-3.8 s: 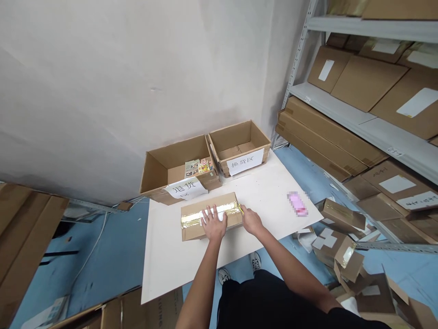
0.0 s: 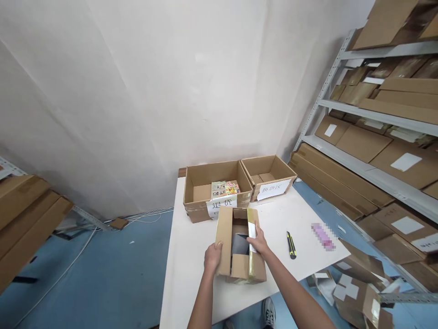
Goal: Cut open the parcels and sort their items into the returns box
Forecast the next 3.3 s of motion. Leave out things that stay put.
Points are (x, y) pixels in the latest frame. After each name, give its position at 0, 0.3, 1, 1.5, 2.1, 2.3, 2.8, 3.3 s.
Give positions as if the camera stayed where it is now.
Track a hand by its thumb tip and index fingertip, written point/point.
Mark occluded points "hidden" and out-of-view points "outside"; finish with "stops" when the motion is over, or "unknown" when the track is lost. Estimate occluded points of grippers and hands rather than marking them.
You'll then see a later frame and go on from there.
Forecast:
taped cardboard parcel: (240, 245) (246, 246) (242, 246) (248, 245) (243, 257) (238, 255) (226, 253) (226, 253)
left hand: (221, 243)/(223, 249) (226, 245)/(229, 252) (224, 250)/(225, 257) (226, 251)/(224, 244) (251, 296)/(247, 284) (248, 294)/(244, 291) (232, 296)/(230, 296) (233, 294)/(231, 296)

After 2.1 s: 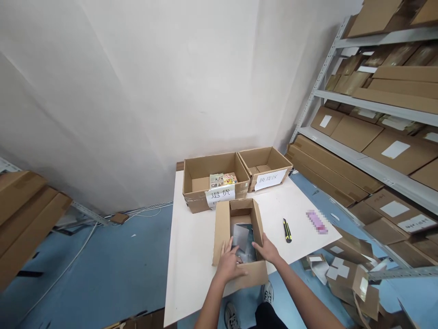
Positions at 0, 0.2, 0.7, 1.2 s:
taped cardboard parcel: (240, 241) (236, 240) (224, 237) (224, 238)
left hand: (248, 273)/(244, 264) (246, 272)/(242, 270) (231, 275)/(228, 275) (232, 273)/(230, 275)
right hand: (257, 242)/(259, 234) (253, 244)/(247, 236) (233, 236)/(230, 225) (221, 250)/(218, 230)

